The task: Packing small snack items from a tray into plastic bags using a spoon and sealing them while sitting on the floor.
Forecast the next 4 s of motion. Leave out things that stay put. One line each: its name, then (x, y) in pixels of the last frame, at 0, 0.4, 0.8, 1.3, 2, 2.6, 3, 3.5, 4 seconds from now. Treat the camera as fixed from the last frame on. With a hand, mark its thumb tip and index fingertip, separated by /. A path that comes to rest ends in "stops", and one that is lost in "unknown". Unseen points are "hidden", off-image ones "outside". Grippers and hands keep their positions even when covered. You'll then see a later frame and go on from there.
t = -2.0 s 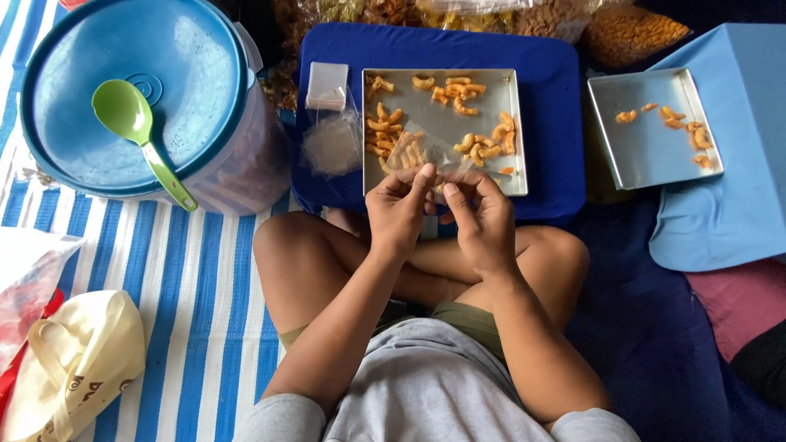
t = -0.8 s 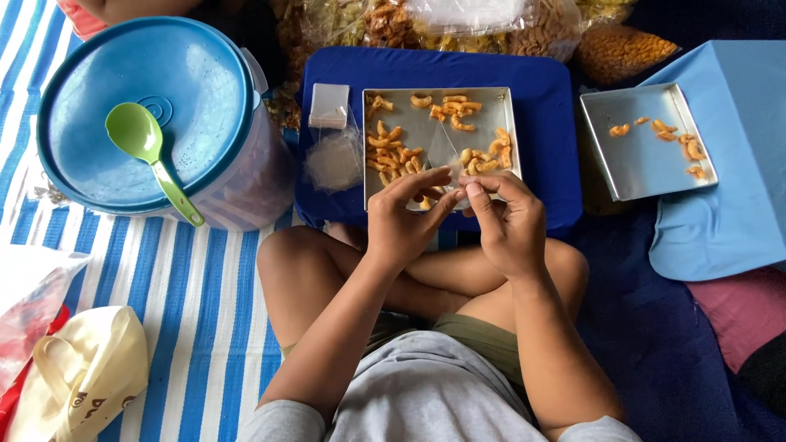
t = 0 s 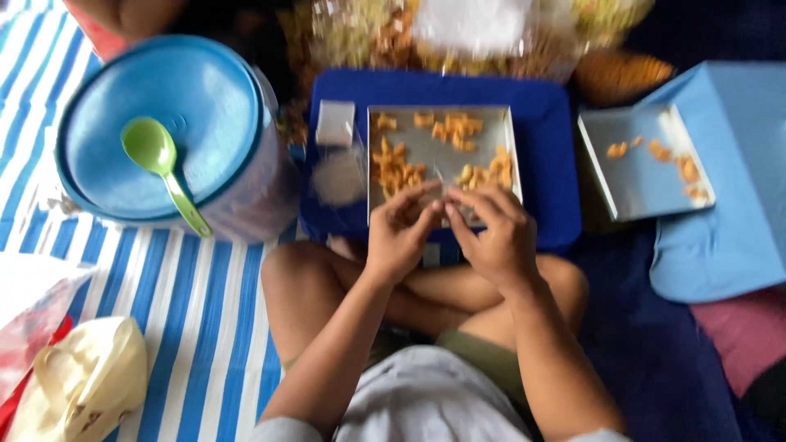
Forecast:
left hand: (440, 205)/(440, 182) (447, 208)/(444, 198) (431, 199)/(445, 194) (453, 217)/(445, 200) (447, 210)/(436, 202) (446, 211)/(433, 199) (404, 190)/(436, 188) (418, 190)/(415, 165) (423, 200)/(438, 173)
right hand: (445, 205)/(446, 191) (457, 205)/(455, 204) (435, 218)/(447, 197) (459, 206)/(455, 207) (455, 203)/(463, 192) (453, 200)/(456, 186) (467, 200)/(466, 194) (454, 206)/(457, 201) (446, 212)/(449, 207)

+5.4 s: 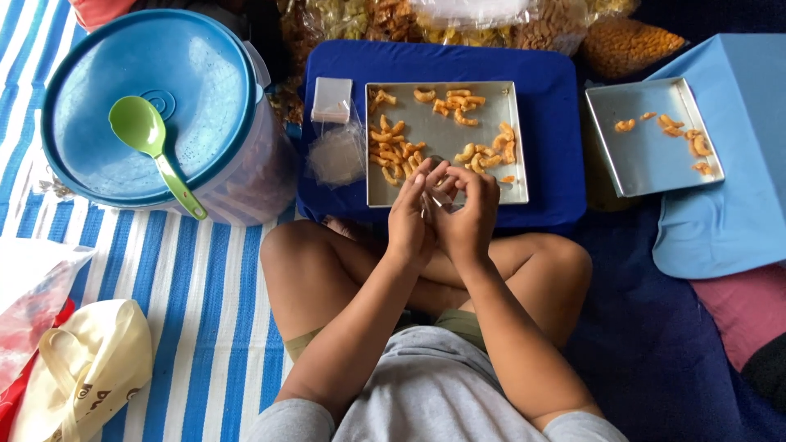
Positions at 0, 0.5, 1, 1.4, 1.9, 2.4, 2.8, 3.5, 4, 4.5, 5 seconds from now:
small clear plastic bag: (432, 199) (432, 195) (410, 195) (379, 193) (364, 188) (361, 190) (359, 201) (353, 180) (343, 188) (342, 193) (359, 193)
small metal spoon: (439, 165) (439, 165) (439, 165) (463, 177) (468, 162) (472, 140) (497, 148) (488, 171) (518, 103) (546, 140) (509, 164)
left hand: (420, 178)/(427, 160) (406, 175)/(423, 163) (380, 171)/(396, 160) (347, 173)/(363, 162) (331, 168)/(346, 157) (328, 170)/(344, 162) (331, 175)/(344, 167) (319, 160)/(334, 150) (313, 168)/(326, 158) (313, 174)/(326, 164) (329, 173)/(344, 165)
right hand: (429, 185)/(447, 172) (418, 197)/(455, 168) (435, 196)/(451, 178) (501, 181)/(502, 178) (503, 163)/(508, 162) (498, 147)/(499, 144) (528, 138)/(522, 140) (521, 157)/(508, 166) (547, 111)/(539, 108) (580, 143)/(565, 147) (541, 175)/(528, 173)

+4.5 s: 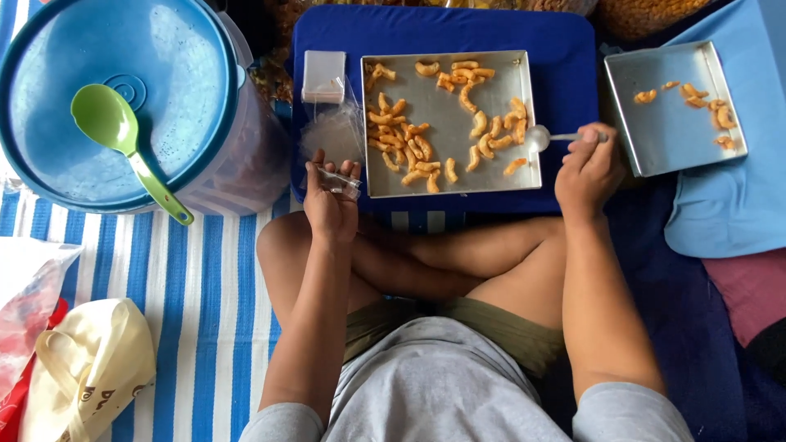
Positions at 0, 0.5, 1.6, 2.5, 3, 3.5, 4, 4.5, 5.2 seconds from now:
small clear plastic bag: (338, 183) (355, 183) (355, 182) (363, 150) (393, 149) (417, 155) (436, 174) (424, 159) (420, 156)
small metal spoon: (562, 136) (516, 163) (493, 163) (486, 159) (473, 157) (470, 150) (455, 149) (460, 128) (457, 138)
spoonful of orange macaroni snacks: hidden hidden (437, 170) (436, 163) (416, 160) (433, 154) (440, 170) (432, 144) (426, 144)
left hand: (306, 164)/(320, 152) (323, 163)/(339, 153) (320, 167)/(336, 153) (325, 127)/(342, 113) (359, 134)/(378, 115) (395, 150)/(400, 131) (414, 151)/(426, 140) (393, 149)/(405, 138) (388, 151)/(400, 138)
right hand: (596, 131)/(579, 134) (552, 166)/(537, 163) (530, 166)/(516, 164) (531, 146)/(513, 150) (516, 142)/(501, 147) (506, 135)/(494, 139) (465, 124)/(466, 135) (499, 94)/(487, 105) (498, 116)/(484, 121)

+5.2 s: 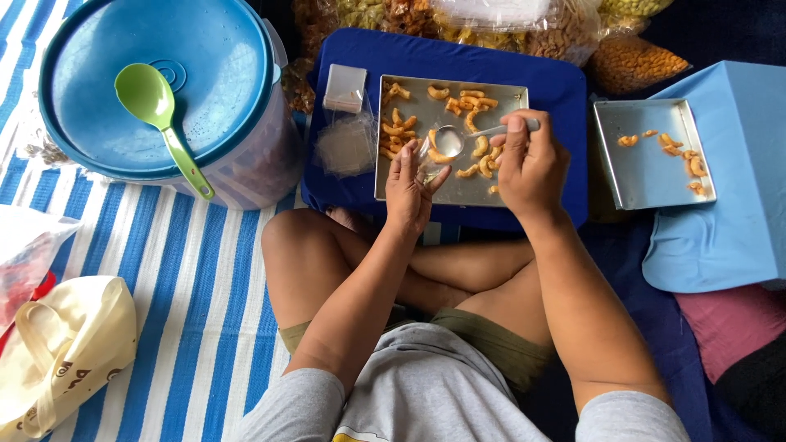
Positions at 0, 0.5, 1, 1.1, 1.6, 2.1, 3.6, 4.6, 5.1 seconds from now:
small clear plastic bag: (431, 160) (434, 163) (431, 159) (432, 160) (426, 158) (424, 161) (352, 161) (357, 162) (367, 164)
small metal spoon: (480, 134) (480, 140) (486, 141) (482, 143) (482, 142) (471, 145) (464, 140) (443, 95) (556, 156)
spoonful of orange macaroni snacks: (437, 150) (434, 158) (431, 159) (432, 160) (429, 160) (424, 163) (351, 170) (354, 171) (361, 175)
left hand: (403, 151)/(413, 142) (405, 151)/(414, 141) (402, 149)/(410, 139) (404, 149)/(411, 139) (407, 151)/(409, 137) (402, 150)/(414, 137) (344, 160)/(342, 152) (338, 160)/(344, 154) (346, 164)/(352, 156)
right hand: (518, 118)/(503, 123) (517, 127)/(502, 132) (528, 131)/(512, 132) (520, 133)/(507, 135) (521, 137)/(506, 138) (503, 147)/(492, 146) (495, 142)/(485, 141) (475, 92)/(467, 91) (596, 148)/(579, 152)

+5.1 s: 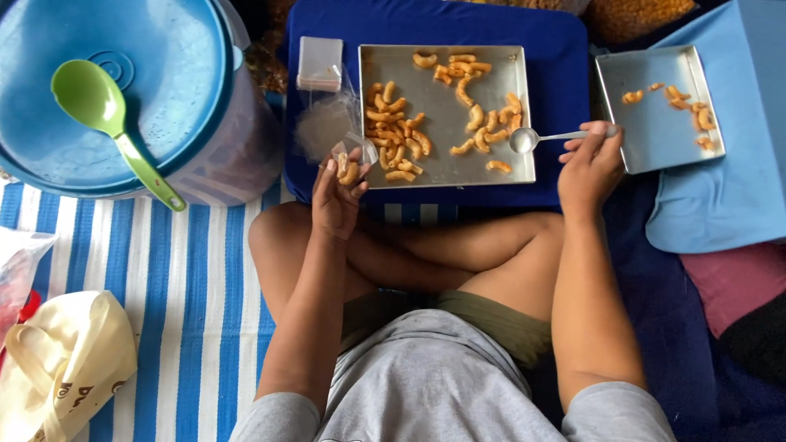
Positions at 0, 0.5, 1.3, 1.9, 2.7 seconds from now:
small metal spoon: (556, 136) (495, 161) (463, 140) (447, 130) (433, 137)
right hand: (601, 125)/(582, 130) (535, 155)/(520, 156) (496, 140)/(485, 135) (476, 134)/(466, 131) (472, 130)/(457, 133)

